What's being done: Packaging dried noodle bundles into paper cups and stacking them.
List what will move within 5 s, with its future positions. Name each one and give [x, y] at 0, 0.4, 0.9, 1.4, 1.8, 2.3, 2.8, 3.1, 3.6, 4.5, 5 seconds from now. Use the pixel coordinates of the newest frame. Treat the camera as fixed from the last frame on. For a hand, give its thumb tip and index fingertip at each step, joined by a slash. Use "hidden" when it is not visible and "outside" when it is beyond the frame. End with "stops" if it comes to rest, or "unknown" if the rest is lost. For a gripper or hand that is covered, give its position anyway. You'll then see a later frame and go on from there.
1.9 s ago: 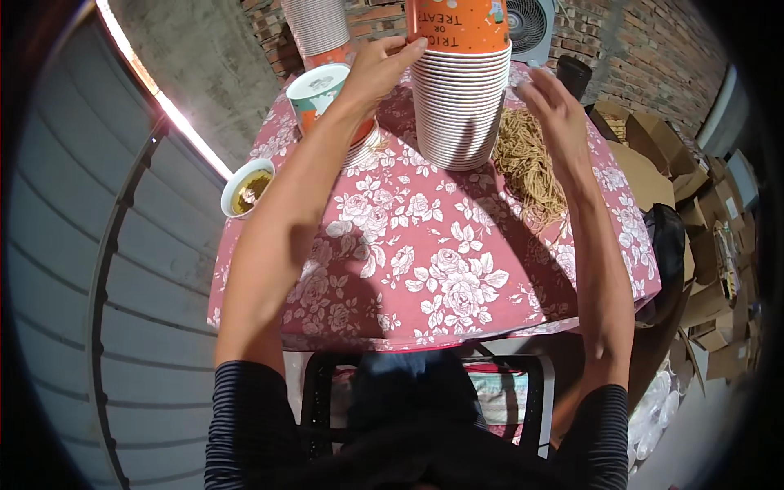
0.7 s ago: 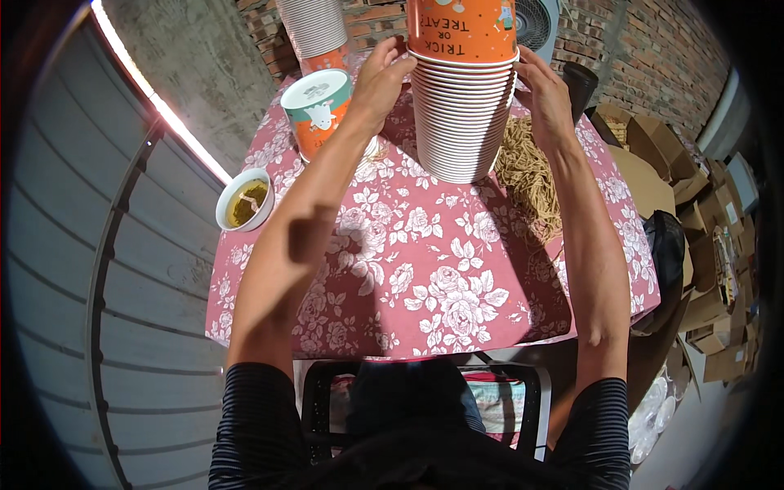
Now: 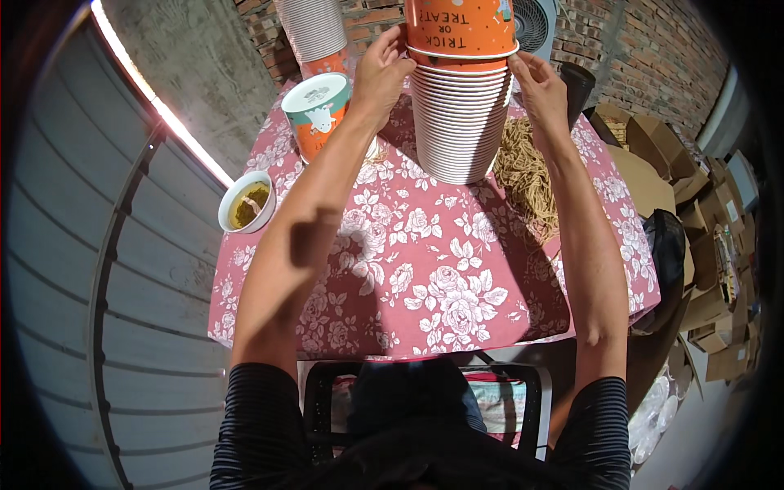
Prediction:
orange Halloween paper bucket: [461, 26] [462, 14] outside [366, 171] [390, 319] [402, 315] [411, 304] [416, 298] stops
strand of tan twine: hidden hidden hidden hidden hidden hidden hidden hidden [550, 259] [529, 246] [444, 388]
left hand: [420, 59]/[399, 26] [423, 49]/[405, 12] outside [353, 245]/[348, 213] [361, 274]/[363, 238] [388, 307]/[390, 280] [402, 326]/[406, 313] [400, 336]/[407, 333] [401, 330]/[403, 331] [404, 332]/[395, 335] [405, 326]/[414, 322]
right hand: [513, 59]/[517, 51] [506, 38]/[514, 8] outside [475, 178]/[483, 94] [439, 281]/[428, 258] [457, 295]/[449, 281] [447, 327]/[444, 315] [441, 341]/[438, 327] [567, 278]/[566, 271] [535, 274]/[538, 268] [429, 433]/[424, 430]

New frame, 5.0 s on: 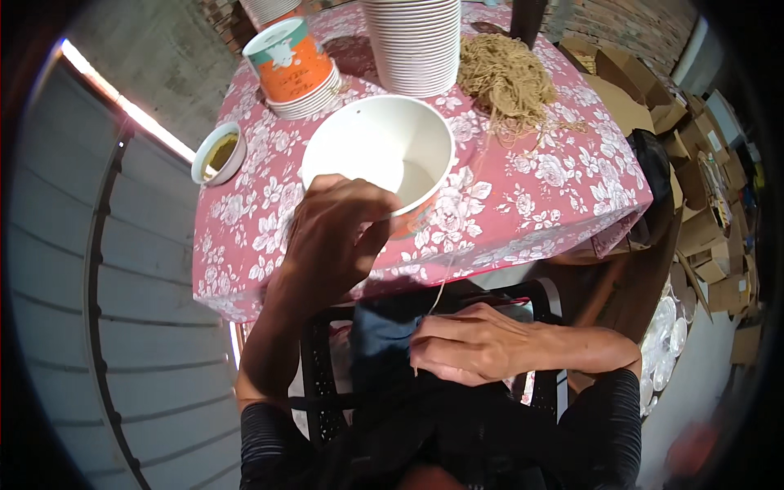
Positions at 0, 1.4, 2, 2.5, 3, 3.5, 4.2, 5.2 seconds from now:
orange Halloween paper bucket: [381, 162] [374, 158] [373, 154] [365, 148] [371, 178] [333, 145] stops
strand of tan twine: [441, 288] [421, 208] [417, 201] [411, 195] [402, 176] [439, 192] [433, 194] [429, 194]
left hand: [384, 219]/[391, 204] [396, 217]/[397, 186] [385, 204]/[391, 184] [384, 196]/[391, 194] [382, 139]/[395, 144] [430, 165]/[421, 171] [434, 173]/[416, 182] [428, 181]/[425, 168]
right hand: [434, 347]/[428, 343] [428, 211]/[445, 212] [421, 205]/[438, 207] [418, 199]/[435, 201] [416, 202]/[412, 204] [458, 208]/[460, 212] [436, 217]/[436, 196] [440, 206]/[442, 204]

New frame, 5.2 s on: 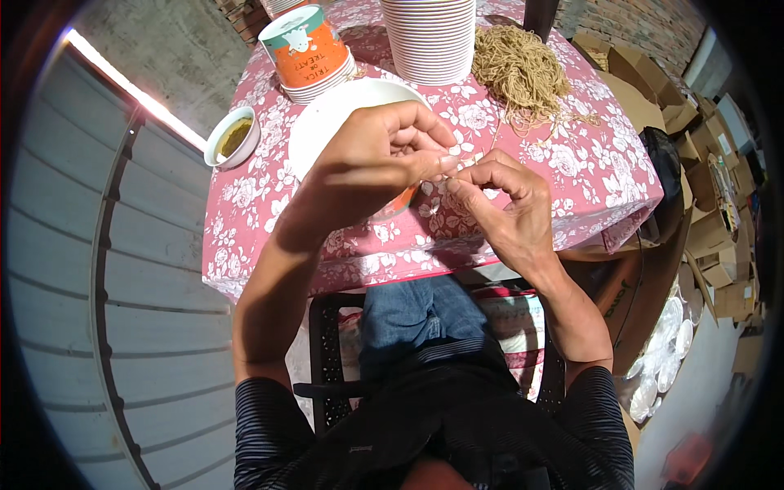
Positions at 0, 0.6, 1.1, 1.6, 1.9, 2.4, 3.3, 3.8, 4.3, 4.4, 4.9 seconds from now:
orange Halloween paper bucket: [352, 126] [358, 156] [349, 147] [350, 152] [349, 153] [347, 154] [345, 143] [338, 141] [337, 139] [338, 139] [344, 145]
strand of tan twine: [447, 175] [448, 168] [452, 173] [445, 161] [444, 161] [442, 158] [447, 161] [444, 169] [447, 166] [448, 166] [437, 164]
left hand: [447, 161]/[444, 149] [439, 157]/[439, 143] [443, 187]/[447, 163] [440, 166]/[442, 149] [435, 165]/[434, 148] [432, 160]/[427, 144] [428, 157]/[434, 151] [424, 166]/[427, 162] [432, 162]/[428, 160] [431, 161]/[428, 157] [419, 143]/[428, 127]
right hand: [458, 188]/[460, 186] [458, 184]/[461, 188] [462, 174]/[458, 194] [454, 173]/[444, 166] [449, 175]/[447, 168] [452, 166]/[447, 167] [453, 170]/[453, 168] [453, 174]/[455, 166] [455, 182]/[456, 173] stops

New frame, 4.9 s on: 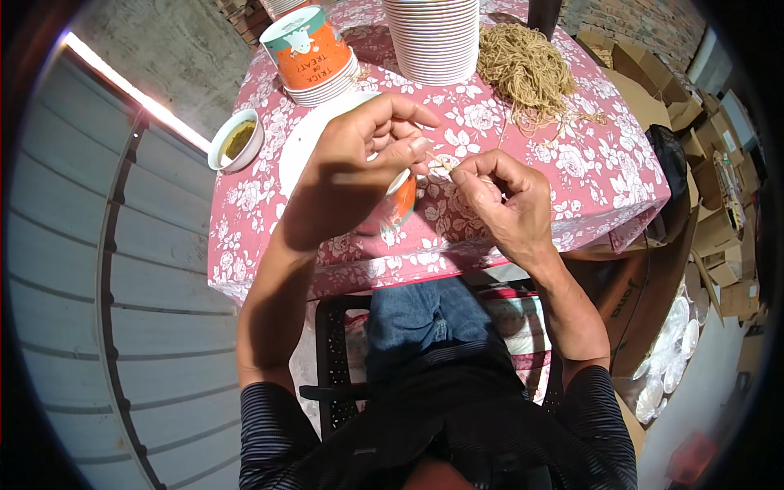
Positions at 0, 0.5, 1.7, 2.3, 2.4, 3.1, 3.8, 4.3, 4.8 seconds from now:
orange Halloween paper bucket: [345, 149] [355, 139] [408, 132] [416, 134] [415, 134] [397, 136] [384, 119] [396, 127] [390, 130]
strand of tan twine: [441, 167] [445, 168] [500, 169] [505, 148] [508, 146] [510, 156] [540, 162] [526, 140] [496, 160]
left hand: [422, 146]/[431, 130] [436, 177]/[436, 159] [436, 205]/[438, 180] [445, 191]/[447, 178] [443, 190]/[445, 179] [315, 157]/[320, 149] [408, 166]/[417, 147] [407, 201]/[417, 166] [480, 237]/[481, 230]
right hand: [460, 179]/[459, 178] [474, 162]/[467, 169] [558, 141]/[536, 164] [567, 107]/[542, 133] [572, 107]/[547, 133] [561, 167]/[562, 158] [609, 154]/[591, 130] [577, 174]/[558, 126] [531, 185]/[505, 150]

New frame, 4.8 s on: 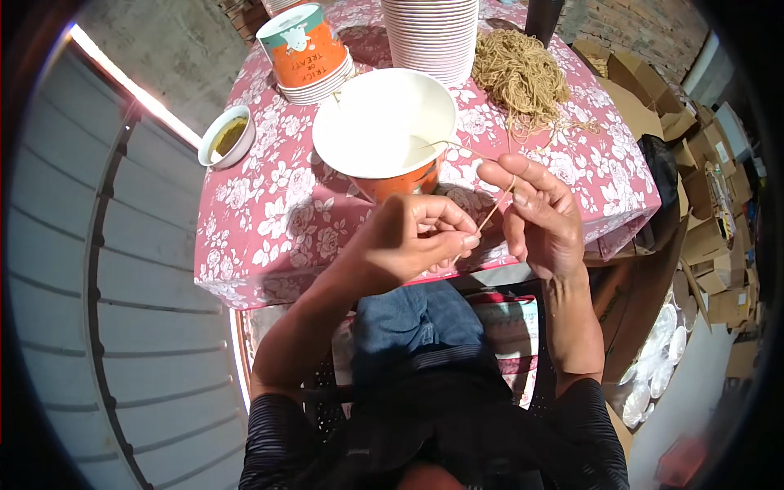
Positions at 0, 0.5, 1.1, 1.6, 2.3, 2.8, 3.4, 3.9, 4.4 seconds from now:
strand of tan twine: [490, 165] [440, 176] [438, 181] [454, 116] [455, 143] [454, 142] [456, 138] [458, 131] [456, 129]
left hand: [471, 242]/[472, 235] [441, 248]/[427, 224] [431, 247]/[416, 221] [414, 174]/[407, 149] [399, 187]/[403, 155] [409, 188]/[404, 156] [405, 191]/[409, 157] [406, 191]/[410, 157] [406, 171]/[422, 149]
right hand: [525, 192]/[499, 156] [478, 241]/[463, 189] [447, 257]/[442, 240] [538, 131]/[542, 125] [457, 186]/[462, 183] [456, 186]/[463, 186] [455, 185]/[459, 185] [448, 184]/[455, 181] [448, 181]/[455, 176]

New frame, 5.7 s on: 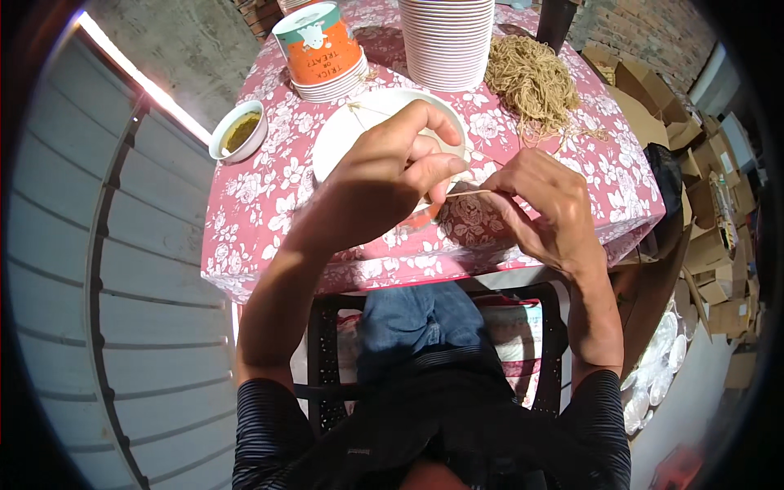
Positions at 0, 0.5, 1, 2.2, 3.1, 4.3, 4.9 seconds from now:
strand of tan twine: [463, 192] [462, 187] [456, 180] [460, 173] [460, 180] [457, 167] [462, 180]
left hand: [454, 164]/[450, 158] [457, 163]/[445, 170] [449, 170]/[441, 181] [455, 179]/[454, 158] [453, 184]/[454, 165] [452, 173]/[441, 165] [451, 178]/[451, 174]
right hand: [488, 196]/[496, 186] [491, 194]/[497, 184] [487, 186]/[476, 176] [465, 192]/[463, 202] [470, 185]/[457, 172] [467, 183]/[465, 179] [465, 190]/[464, 187]

